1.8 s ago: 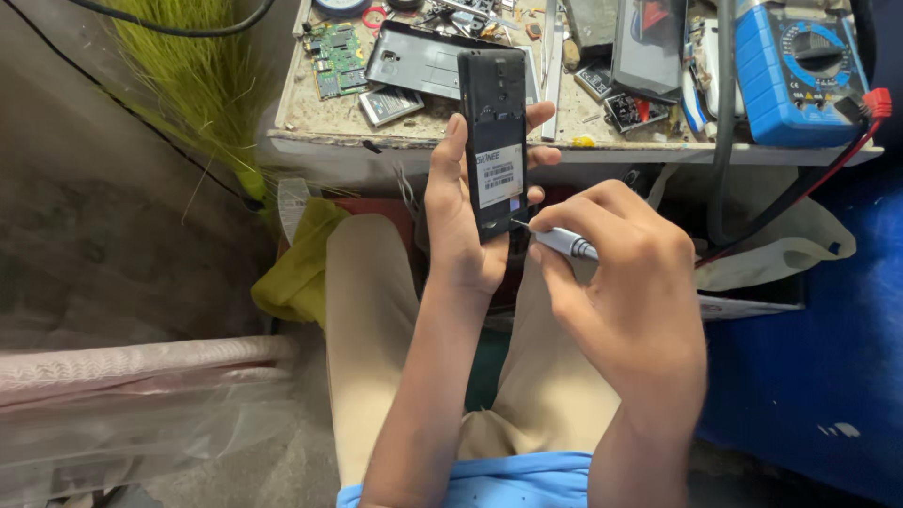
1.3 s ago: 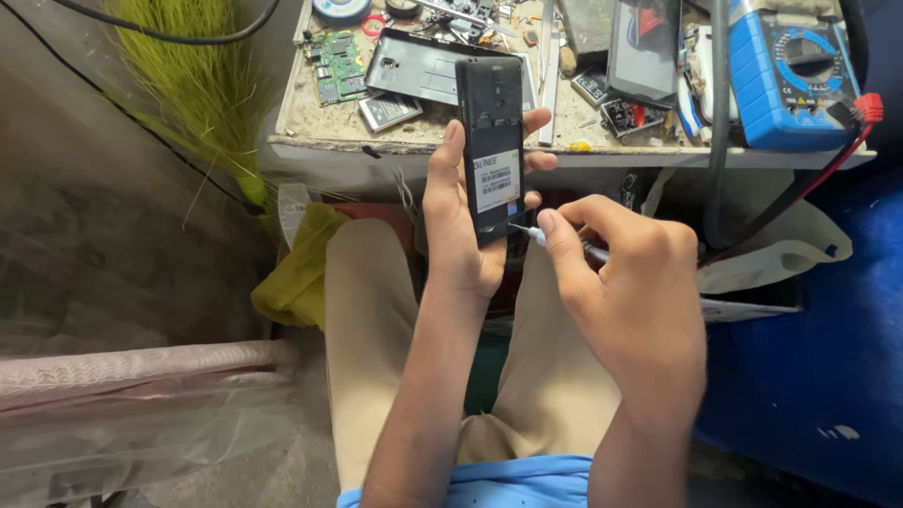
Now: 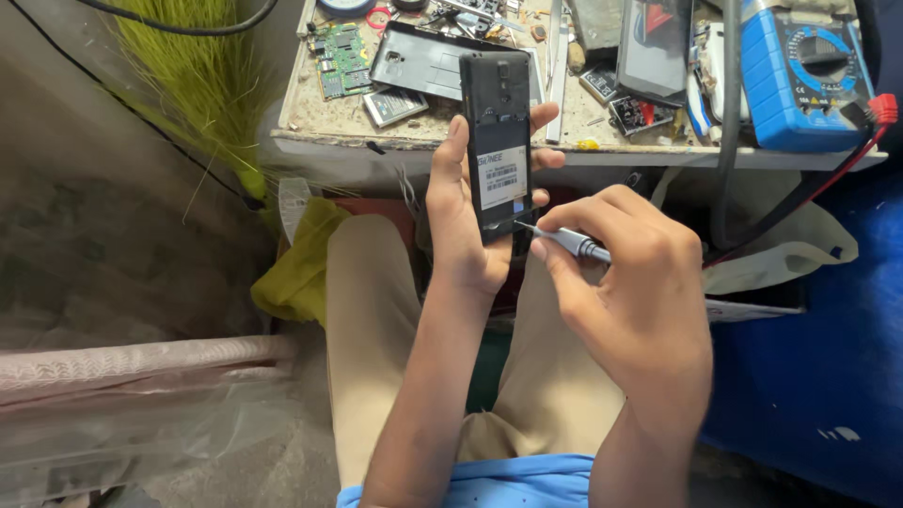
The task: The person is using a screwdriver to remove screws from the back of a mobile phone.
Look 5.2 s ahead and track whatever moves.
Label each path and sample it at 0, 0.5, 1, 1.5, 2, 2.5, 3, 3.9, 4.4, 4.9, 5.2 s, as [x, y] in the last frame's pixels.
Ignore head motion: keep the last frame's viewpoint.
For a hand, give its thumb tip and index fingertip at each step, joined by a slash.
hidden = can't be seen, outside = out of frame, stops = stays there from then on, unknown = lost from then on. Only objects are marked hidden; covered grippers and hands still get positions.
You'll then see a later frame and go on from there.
black phone with open back and white label: [498, 145] [495, 146] [494, 144] [494, 144] [495, 145] [498, 148] [494, 144] [495, 150] [438, 147] [392, 137] [397, 137]
small silver precision screwdriver: [569, 241] [570, 244] [569, 242] [565, 241] [563, 244] [568, 242] [568, 235] [576, 243] [646, 192] [561, 63] [550, 57]
left hand: [452, 120]/[523, 99] [443, 120]/[522, 99] [443, 120]/[521, 96] [444, 120]/[521, 96] [445, 120]/[519, 96] [448, 121]/[524, 100] [446, 118]/[522, 96] [444, 123]/[521, 99] [380, 136]/[443, 84] [334, 134]/[381, 75] [338, 129]/[390, 74]
right hand: [546, 244]/[547, 220] [553, 219]/[566, 220] [546, 246]/[543, 221] [547, 219]/[560, 215] [542, 250]/[541, 225] [547, 232]/[561, 220] [552, 208]/[564, 207] [550, 246]/[564, 215] [613, 178]/[631, 150] [539, 44]/[550, 58] [544, 42]/[540, 41]

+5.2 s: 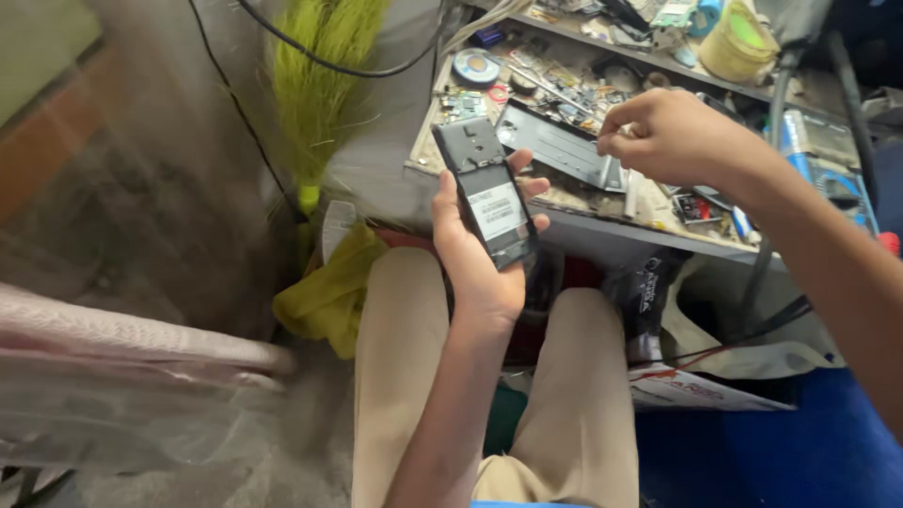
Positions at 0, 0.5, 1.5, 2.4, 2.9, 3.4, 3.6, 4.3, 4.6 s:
black phone with open back and white label: [485, 193] [488, 191] [521, 200] [546, 212] stops
small silver precision screwdriver: [608, 159] [612, 160] [646, 300] [631, 318] [634, 319] [638, 319] [640, 319] [636, 289] [637, 292]
left hand: [441, 176]/[491, 143] [446, 176]/[496, 141] [481, 172]/[535, 150] [509, 180]/[571, 169] [508, 180]/[573, 172] [513, 181]/[578, 178] stops
right hand: [609, 147]/[601, 145] [605, 147]/[602, 143] [629, 309]/[637, 281] [627, 305]/[635, 298] [633, 303]/[636, 300] [638, 299]/[643, 302] [638, 298]/[644, 301] [627, 262]/[640, 277] [619, 278]/[635, 282]

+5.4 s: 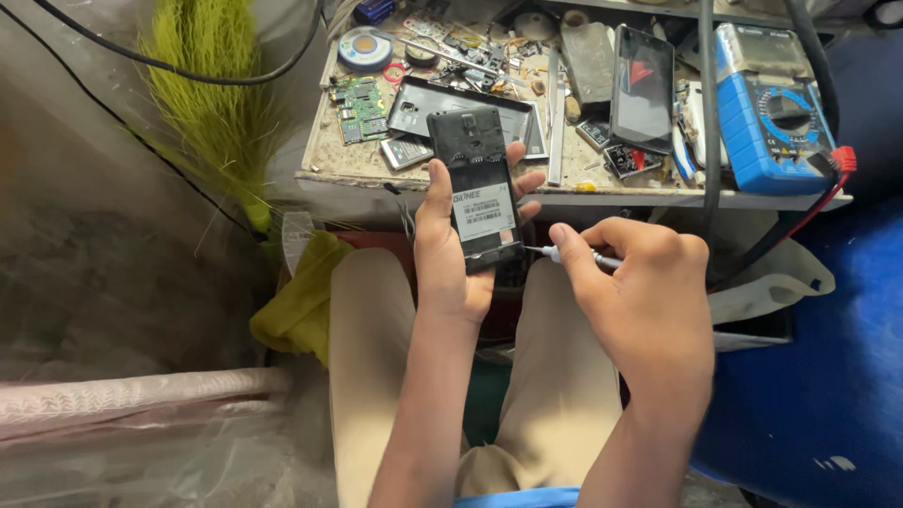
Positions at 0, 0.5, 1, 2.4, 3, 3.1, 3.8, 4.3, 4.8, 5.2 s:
right hand: [557, 229]/[577, 242] [547, 251]/[564, 238] [546, 240]/[572, 229] [556, 236]/[568, 244] [545, 271]/[545, 253] [543, 272]/[545, 250] [541, 251]/[551, 242] [546, 266]/[542, 231] [555, 236]/[571, 238] [547, 263]/[559, 242]

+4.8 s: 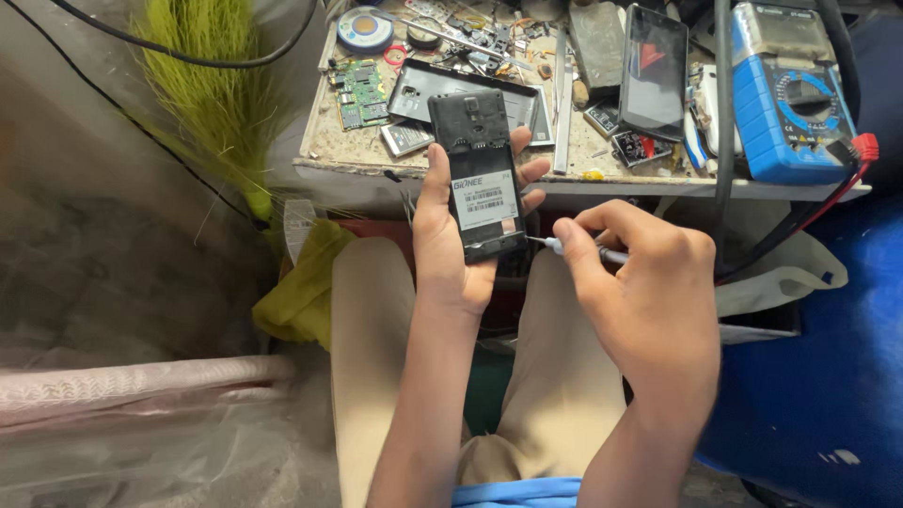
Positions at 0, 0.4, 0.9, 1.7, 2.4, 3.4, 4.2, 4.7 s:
right hand: [561, 224]/[577, 226] [552, 252]/[565, 230] [554, 228]/[569, 224] [546, 239]/[564, 218] [554, 260]/[547, 234] [549, 254]/[555, 231] [551, 237]/[568, 228] [537, 249]/[555, 221]

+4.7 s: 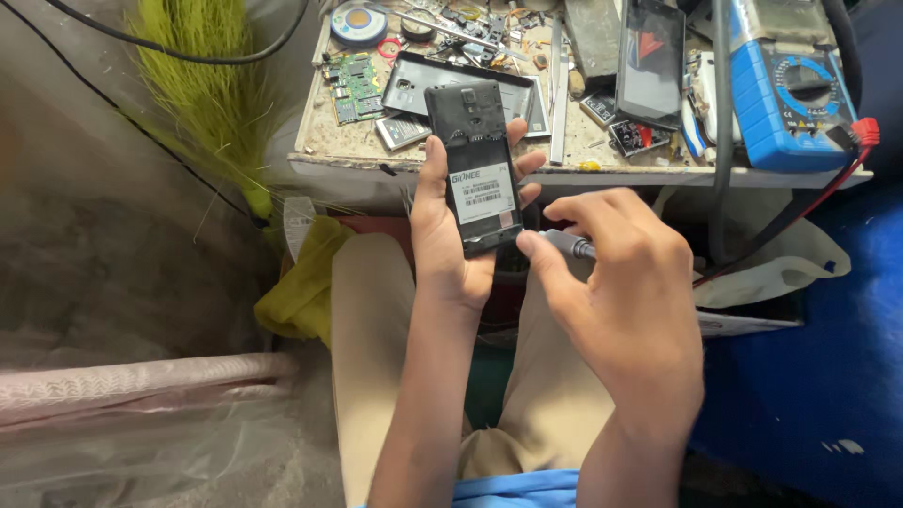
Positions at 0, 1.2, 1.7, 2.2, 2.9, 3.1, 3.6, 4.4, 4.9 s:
right hand: [535, 243]/[553, 215] [550, 224]/[563, 222] [552, 219]/[571, 220] [552, 249]/[560, 224] [554, 240]/[568, 205] [553, 226]/[569, 213] [556, 220]/[570, 210] [570, 212]/[580, 217] [543, 234]/[568, 185]

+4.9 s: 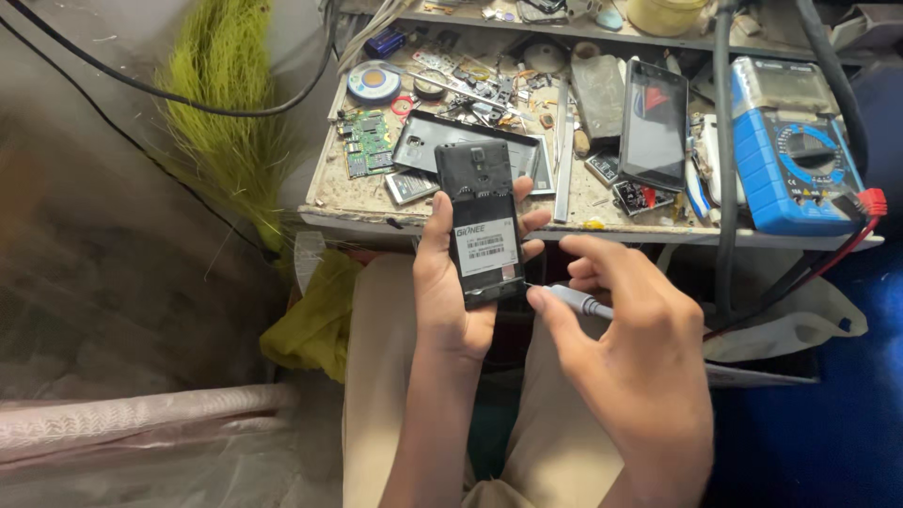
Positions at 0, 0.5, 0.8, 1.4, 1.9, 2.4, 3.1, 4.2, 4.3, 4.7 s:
black phone with open back and white label: [481, 223] [482, 221] [478, 221] [475, 222] [479, 223] [477, 218] [483, 218] [495, 213] [499, 220] [486, 221]
left hand: [436, 194]/[503, 173] [435, 195]/[499, 169] [431, 194]/[499, 170] [430, 196]/[493, 171] [433, 199]/[494, 173] [431, 193]/[495, 168] [437, 190]/[499, 166] [451, 185]/[517, 168] [451, 186]/[523, 171] [438, 195]/[502, 173]
right hand: [545, 289]/[570, 242] [551, 292]/[567, 264] [539, 303]/[551, 262] [538, 306]/[548, 271] [548, 296]/[559, 284] [552, 284]/[564, 282] [548, 298]/[554, 273] [543, 288]/[561, 232] [539, 280]/[557, 233] [550, 302]/[559, 244]

